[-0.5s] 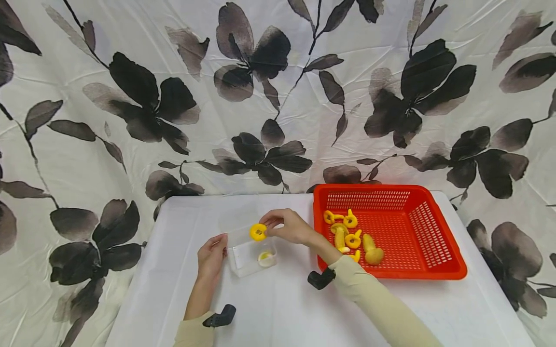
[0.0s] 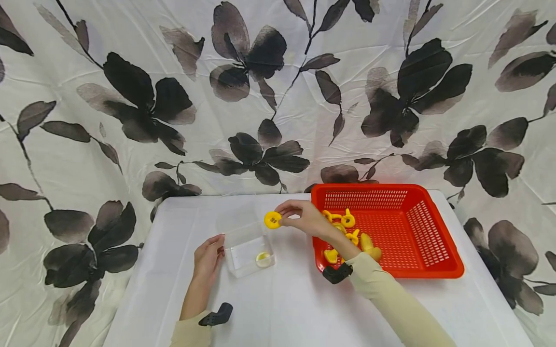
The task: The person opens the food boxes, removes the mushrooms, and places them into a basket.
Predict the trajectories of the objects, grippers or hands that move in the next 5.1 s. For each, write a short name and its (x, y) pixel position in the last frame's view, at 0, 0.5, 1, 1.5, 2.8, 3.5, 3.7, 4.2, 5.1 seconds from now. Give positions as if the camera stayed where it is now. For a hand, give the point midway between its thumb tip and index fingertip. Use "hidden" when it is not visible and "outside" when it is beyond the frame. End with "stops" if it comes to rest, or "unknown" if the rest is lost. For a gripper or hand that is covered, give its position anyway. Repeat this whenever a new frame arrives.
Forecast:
small yellow mushroom: (274, 220) (299, 209) (321, 203) (343, 204) (357, 213) stops
right hand: (270, 216) (295, 206) (318, 201) (338, 202) (351, 210) (331, 201) (323, 200) (300, 203) (260, 222)

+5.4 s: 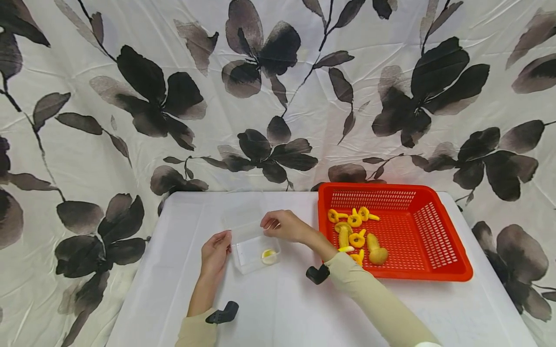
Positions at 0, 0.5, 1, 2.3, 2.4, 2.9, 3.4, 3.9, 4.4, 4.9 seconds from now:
yellow mushroom with pale cap: (269, 255) (269, 255) hidden (260, 241) (262, 238) (282, 224) (309, 211) (338, 210) (365, 215) (379, 227)
right hand: (256, 230) (249, 244) (256, 249) (255, 238) (257, 235) (277, 222) (304, 211) (333, 209) (359, 213) (372, 224)

